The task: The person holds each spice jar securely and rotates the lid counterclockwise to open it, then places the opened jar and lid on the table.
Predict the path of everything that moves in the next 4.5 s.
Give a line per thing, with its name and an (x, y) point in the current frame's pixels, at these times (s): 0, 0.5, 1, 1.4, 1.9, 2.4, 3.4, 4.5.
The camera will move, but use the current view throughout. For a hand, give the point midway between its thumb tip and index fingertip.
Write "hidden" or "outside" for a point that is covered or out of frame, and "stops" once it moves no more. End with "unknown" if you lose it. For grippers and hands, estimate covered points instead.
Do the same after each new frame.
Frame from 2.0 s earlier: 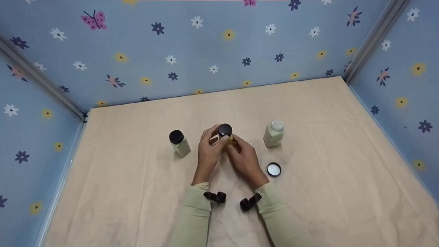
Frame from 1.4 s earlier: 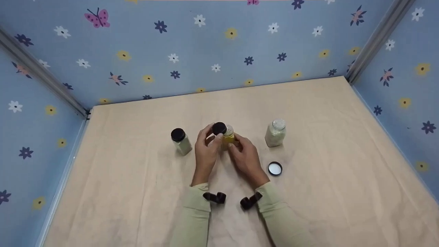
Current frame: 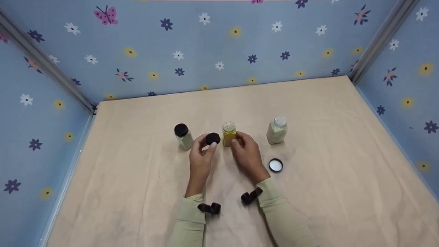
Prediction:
black lid of yellow spice jar: (213, 139) (216, 145) (216, 148) (217, 150) (220, 154) (223, 155) (230, 162) (236, 168)
left hand: (207, 136) (210, 141) (211, 144) (213, 146) (217, 151) (220, 151) (228, 156) (233, 160)

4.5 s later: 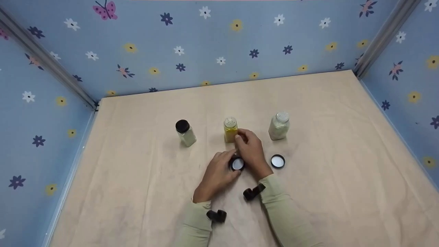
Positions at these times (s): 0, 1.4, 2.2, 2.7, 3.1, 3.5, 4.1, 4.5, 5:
left hand: (234, 156) (223, 149) (204, 143) (190, 141) (185, 142) (180, 138) (178, 134) (175, 134) (175, 133)
right hand: (232, 129) (234, 132) (234, 134) (232, 135) (230, 136) (225, 139) (212, 140) (197, 136) (191, 129)

